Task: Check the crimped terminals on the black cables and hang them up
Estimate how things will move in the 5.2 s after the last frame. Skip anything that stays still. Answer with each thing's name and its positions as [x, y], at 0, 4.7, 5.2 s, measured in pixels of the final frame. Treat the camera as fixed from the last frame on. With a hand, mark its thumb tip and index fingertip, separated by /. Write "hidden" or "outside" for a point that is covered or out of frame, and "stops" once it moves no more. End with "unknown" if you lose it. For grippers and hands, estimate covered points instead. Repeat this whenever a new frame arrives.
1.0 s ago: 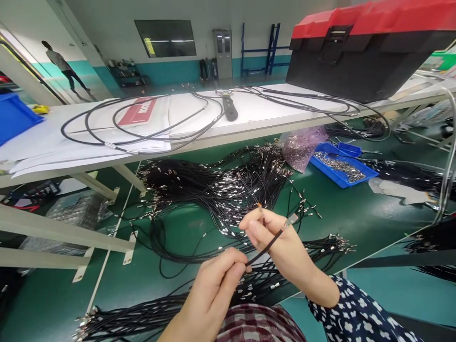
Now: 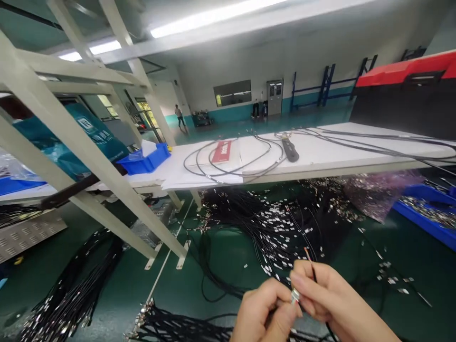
black cables with crimped terminals: [306, 290] [421, 301] [293, 288]
right hand: [287, 269]/[305, 295] [416, 269]/[396, 293] [342, 251]/[319, 245]

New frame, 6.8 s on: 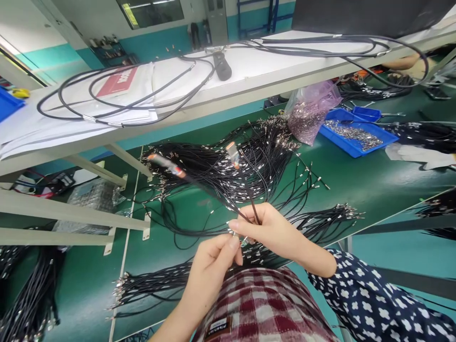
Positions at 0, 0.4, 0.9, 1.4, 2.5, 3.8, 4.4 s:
black cables with crimped terminals: [239, 226] [241, 227] [237, 223] [238, 225] [214, 232] [230, 248] [205, 245]
left hand: [236, 236]/[238, 267] [229, 231]/[234, 261] [224, 228]/[235, 232] [232, 232]/[240, 248] [186, 209]/[193, 201] [231, 228]/[232, 245] [185, 204]/[191, 207]
right hand: [227, 226]/[251, 236] [238, 222]/[230, 222] [232, 222]/[243, 228] [227, 218]/[245, 232] [232, 229]/[239, 250] [223, 214]/[240, 226] [235, 238]/[244, 263]

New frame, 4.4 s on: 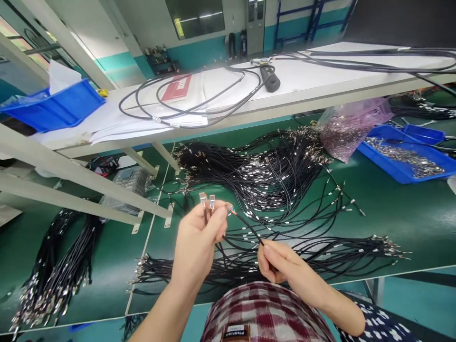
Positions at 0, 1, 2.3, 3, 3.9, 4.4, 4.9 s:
black cables with crimped terminals: [235, 247] [239, 247] [249, 243] [255, 246] stops
left hand: [224, 204]/[228, 208] [252, 223]/[233, 255] [258, 231]/[257, 235] [264, 238]/[262, 234] [266, 237]/[263, 238] [267, 239]/[261, 241] [268, 238]/[260, 244]
right hand: [263, 247]/[269, 274] [251, 251]/[243, 258] [270, 234]/[261, 237] [259, 235]/[256, 239] [259, 236]/[262, 239] stops

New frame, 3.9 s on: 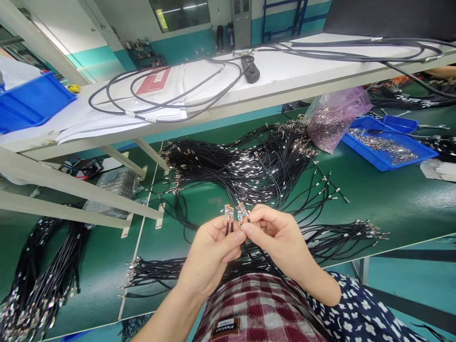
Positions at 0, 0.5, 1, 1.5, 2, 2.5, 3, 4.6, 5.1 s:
black cables with crimped terminals: [239, 237] [238, 237] [236, 236] [237, 235] [242, 232] [244, 231] [232, 235] [234, 246] [243, 244]
left hand: [248, 228]/[246, 230] [249, 230]/[244, 233] [250, 228]/[244, 235] [250, 228]/[242, 239] [245, 223]/[241, 234] [244, 224]/[242, 233] [247, 224]/[241, 233] [97, 227]/[96, 231] unknown
right hand: [241, 228]/[244, 231] [243, 228]/[247, 233] [243, 227]/[247, 232] [245, 227]/[248, 234] [243, 225]/[249, 231] [243, 227]/[249, 231] [244, 223]/[243, 224] [414, 166]/[410, 172] unknown

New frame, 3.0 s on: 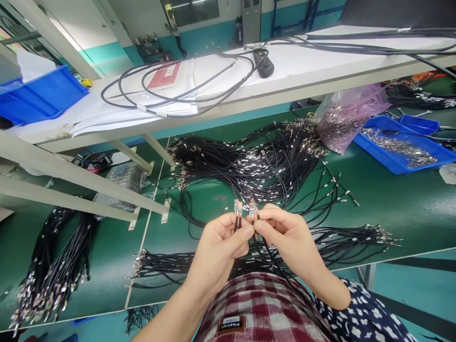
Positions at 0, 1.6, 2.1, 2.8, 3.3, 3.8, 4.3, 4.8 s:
black cables with crimped terminals: [249, 236] [248, 246] [251, 244] [253, 243] [253, 243] [253, 243] hidden hidden
black cables with crimped terminals: hidden [258, 227] [258, 227] [258, 227] [258, 227] [257, 223] [260, 223] [273, 239]
left hand: [257, 224]/[250, 232] [108, 219]/[107, 223] unknown
right hand: [253, 223]/[252, 223] [440, 170]/[436, 176] unknown

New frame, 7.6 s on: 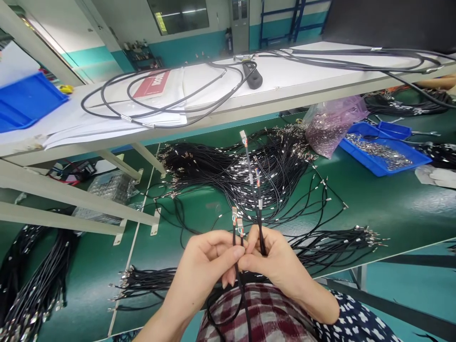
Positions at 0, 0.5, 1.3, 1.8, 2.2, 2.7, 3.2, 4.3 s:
black cables with crimped terminals: [246, 261] [255, 243] [255, 242] [253, 245] [255, 243] [223, 237] [224, 242] [219, 240]
left hand: [246, 248]/[243, 254] [250, 259]/[245, 274] [251, 261]/[244, 272] [254, 262]/[248, 267] [253, 266]/[253, 267] [205, 204]/[209, 202] [229, 223]/[221, 234] [214, 208]/[221, 206]
right hand: [239, 264]/[253, 256] [243, 223]/[251, 233] [246, 230]/[249, 242] [245, 228]/[259, 245] [245, 226]/[259, 243] [246, 238]/[249, 265] [238, 248]/[231, 260] [234, 261]/[232, 269]

